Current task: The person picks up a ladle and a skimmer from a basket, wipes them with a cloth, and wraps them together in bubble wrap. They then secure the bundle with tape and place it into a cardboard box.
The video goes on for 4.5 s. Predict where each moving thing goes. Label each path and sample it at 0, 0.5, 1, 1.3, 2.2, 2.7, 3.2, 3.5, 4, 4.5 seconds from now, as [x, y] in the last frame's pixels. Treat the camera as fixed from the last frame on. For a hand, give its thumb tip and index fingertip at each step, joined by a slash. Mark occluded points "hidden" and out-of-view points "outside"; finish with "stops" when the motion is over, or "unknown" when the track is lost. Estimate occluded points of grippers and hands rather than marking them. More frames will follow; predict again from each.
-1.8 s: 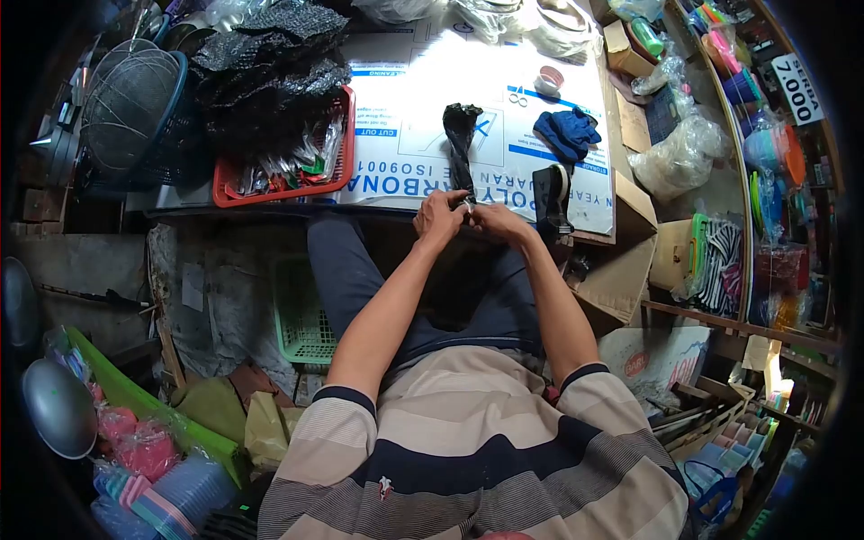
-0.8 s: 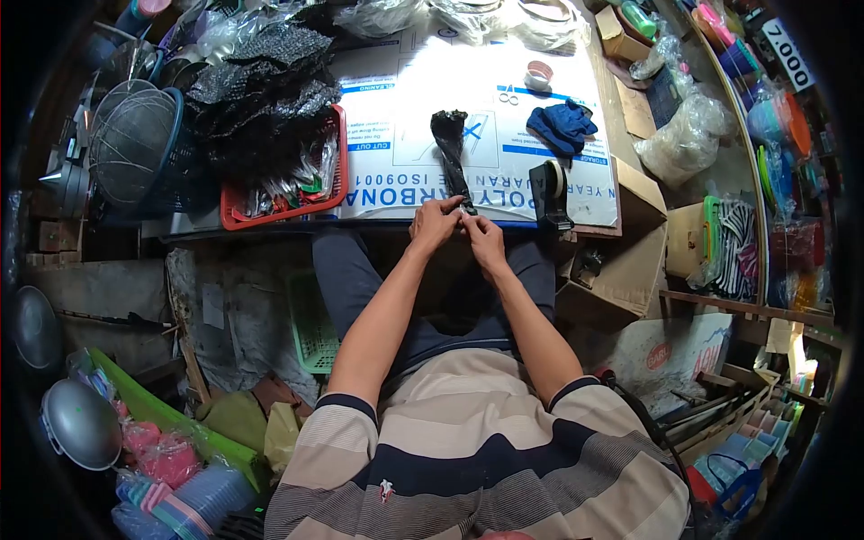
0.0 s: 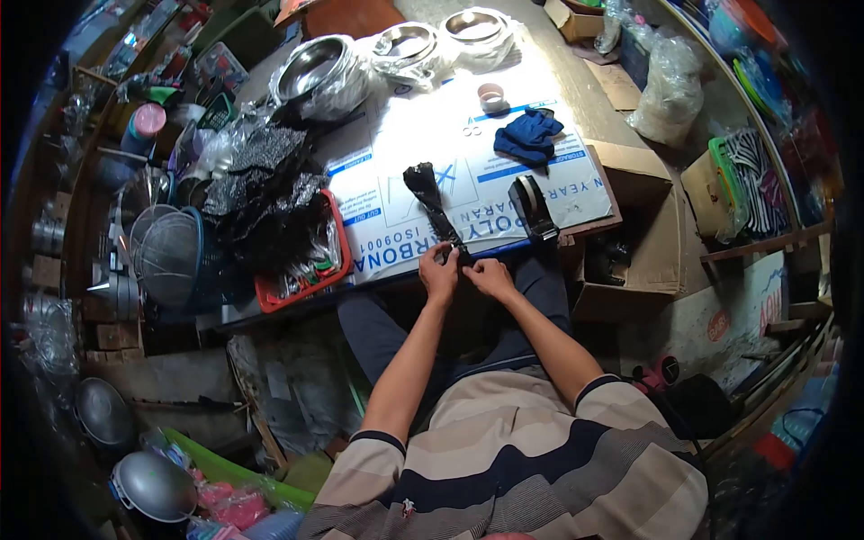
black bubble-wrapped bundle: [433, 211] [436, 246] [450, 232] [466, 234] [450, 251] [447, 275] [522, 300] [593, 327] [653, 285] [640, 250]
left hand: [457, 251]/[446, 243] [393, 271]/[393, 261] [403, 242]/[390, 223] [475, 287]/[474, 266] [453, 288]/[452, 273] [469, 329]/[470, 305] [473, 324]/[481, 295] [555, 289]/[583, 273] [639, 240]/[646, 217] [623, 224]/[625, 201]
right hand: [465, 266]/[475, 274] [482, 256]/[484, 224] [478, 275]/[493, 242] [479, 280]/[495, 258] [472, 298]/[475, 280] [499, 313]/[488, 289] [574, 291]/[541, 283] [611, 332]/[594, 314] [650, 318]/[652, 303] [644, 255]/[646, 246]

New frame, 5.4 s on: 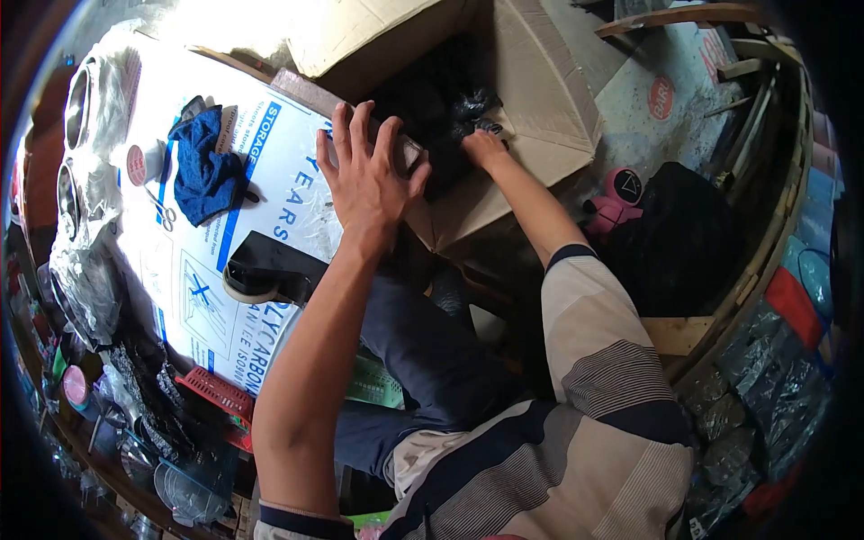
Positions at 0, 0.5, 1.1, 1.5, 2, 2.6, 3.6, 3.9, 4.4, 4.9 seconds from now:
left hand: [425, 160]/[399, 124] [425, 186]/[395, 131] [412, 346]/[413, 327] [367, 389]/[368, 381] [310, 403]/[332, 394] [364, 378]/[356, 361] [219, 460]/[212, 449] [197, 461]/[191, 452] [190, 453]/[184, 445] [219, 455]/[212, 448]
right hand: [469, 147]/[466, 149] [497, 234]/[492, 222] [375, 399]/[374, 392] [352, 394]/[350, 382] [339, 383]/[340, 364] [352, 394]/[349, 376] [210, 430]/[209, 418] [162, 429]/[164, 415] [145, 423]/[146, 416] [138, 412]/[137, 402]

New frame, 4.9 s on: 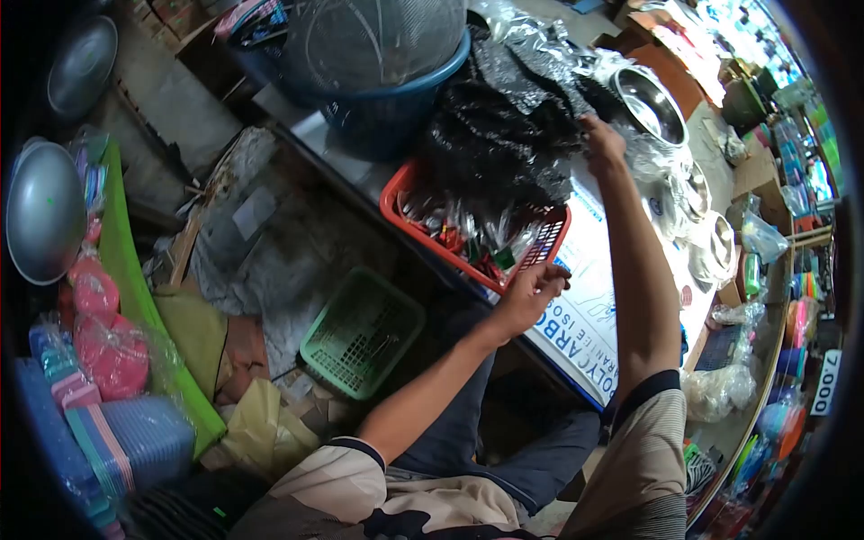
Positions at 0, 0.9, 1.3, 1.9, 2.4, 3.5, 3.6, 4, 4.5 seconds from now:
black bubble wrap sheet: [533, 74] [548, 93] [567, 130] [577, 377] [565, 399] [557, 390] [554, 386] [577, 382] [572, 390]
left hand: [561, 282]/[568, 275] [556, 315]/[562, 309] [549, 303]/[559, 296] [576, 382]/[586, 368] [570, 405]/[585, 397] [540, 372]/[540, 352] [534, 367]/[531, 348] [541, 380]/[547, 364] [542, 397]/[547, 392]
right hand: [579, 113]/[580, 120] [619, 101]/[622, 97] [647, 254]/[655, 246] [593, 422]/[606, 408] [585, 435]/[590, 432] [604, 434]/[608, 431] [600, 430]/[605, 427] [630, 417]/[631, 405] [580, 422]/[573, 412]

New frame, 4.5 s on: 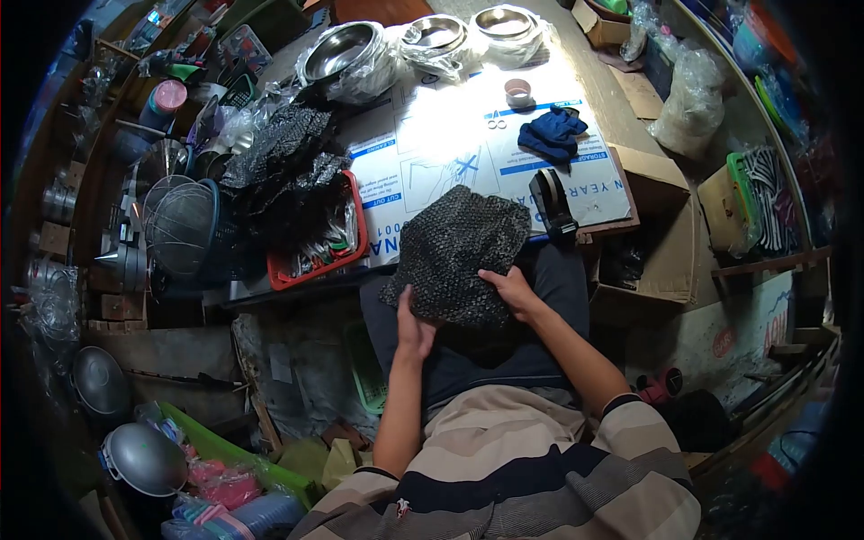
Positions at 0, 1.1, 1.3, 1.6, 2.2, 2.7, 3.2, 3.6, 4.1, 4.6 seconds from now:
black bubble wrap sheet: [459, 256] [448, 204] [450, 196] [449, 196] [449, 200] [443, 187] stops
left hand: [412, 288]/[429, 279] [415, 279]/[402, 263] [412, 275]/[396, 256] [422, 270]/[399, 246] [428, 229]/[428, 201] [426, 238]/[414, 218] [411, 248]/[393, 228] [382, 301]/[371, 287] [375, 345]/[372, 342] [409, 357]/[409, 354]
right hand: [481, 271]/[478, 269] [502, 207]/[515, 193] [500, 196]/[512, 181] [492, 206]/[505, 207] [466, 238]/[465, 228] [473, 207]/[471, 180] unknown

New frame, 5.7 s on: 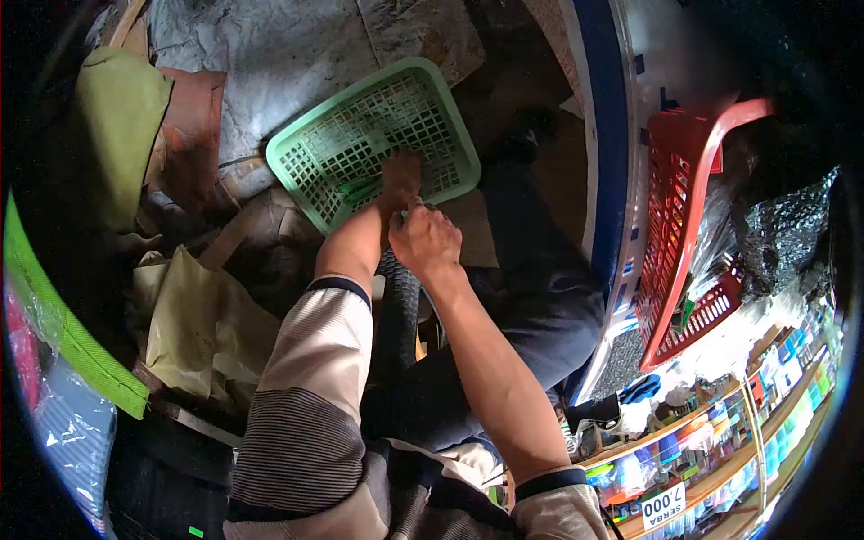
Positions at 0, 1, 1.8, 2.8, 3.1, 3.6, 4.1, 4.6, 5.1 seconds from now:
steel ladle with green handle: [375, 182] [400, 208] [553, 515] [539, 485] [548, 474] [546, 465] [538, 476] [544, 496] [529, 493]
perforated steel skimmer with green handle: [412, 209] [411, 209] [556, 514] [536, 482] [542, 473] [541, 465] [533, 475] [541, 495] [527, 493]
blue cloth: [640, 390] [640, 390] [640, 390] [645, 391] [644, 358] [646, 378] [634, 401] [594, 433] [559, 404]
left hand: [413, 171]/[414, 162] [388, 134]/[377, 132] [567, 522]/[583, 494] [553, 487]/[548, 476] [555, 477]/[550, 467] [557, 468]/[551, 458] [550, 477]/[554, 466] [547, 499]/[548, 489] [536, 497]/[536, 487]
right hand: [389, 219]/[411, 210] [407, 158]/[404, 164] [551, 528]/[543, 508] [631, 445]/[633, 440] [635, 405]/[641, 406] [646, 444]/[649, 439] [626, 466]/[634, 456] [573, 513]/[592, 528] [535, 490]/[560, 499]

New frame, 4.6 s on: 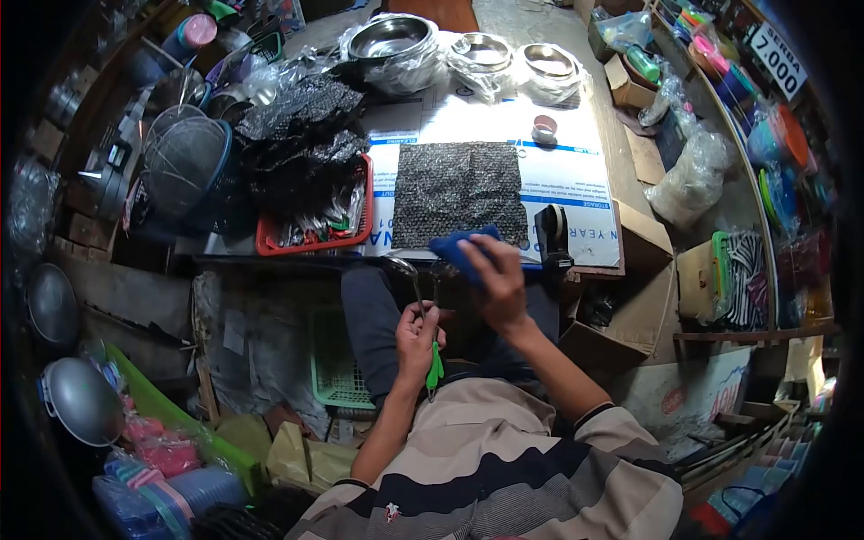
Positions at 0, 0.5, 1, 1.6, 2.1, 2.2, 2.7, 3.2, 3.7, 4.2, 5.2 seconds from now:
steel ladle with green handle: [420, 310] [401, 324] [409, 322] [406, 320] [390, 299] [398, 299] [419, 248] [476, 258] [471, 263] [485, 297] [483, 320]
perforated steel skimmer with green handle: [436, 313] [424, 326] [428, 325] [429, 325] [414, 299] [426, 294] [400, 267] [462, 285] [437, 293] [442, 312] [441, 345]
blue cloth: [466, 252] [450, 287] [441, 307] [438, 306] [441, 334] [451, 327] [452, 336] [478, 336] [515, 312] [499, 277] [496, 267]
left hand: [433, 307]/[432, 305] [420, 318]/[424, 317] [428, 320]/[427, 320] [426, 321]/[426, 322] [404, 302]/[415, 293] [414, 299]/[422, 287] [418, 251]/[411, 241] [489, 291]/[489, 276] [459, 289]/[468, 274] [469, 323]/[473, 303] [470, 341]/[468, 331]
right hand: [478, 272]/[467, 242] [447, 320]/[426, 294] [450, 332]/[426, 296] [441, 339]/[419, 304] [437, 370]/[424, 341] [449, 354]/[447, 317] [448, 348]/[468, 319] [486, 335]/[494, 316] [527, 317]/[546, 293] [517, 298]/[513, 258] [502, 286]/[510, 257]

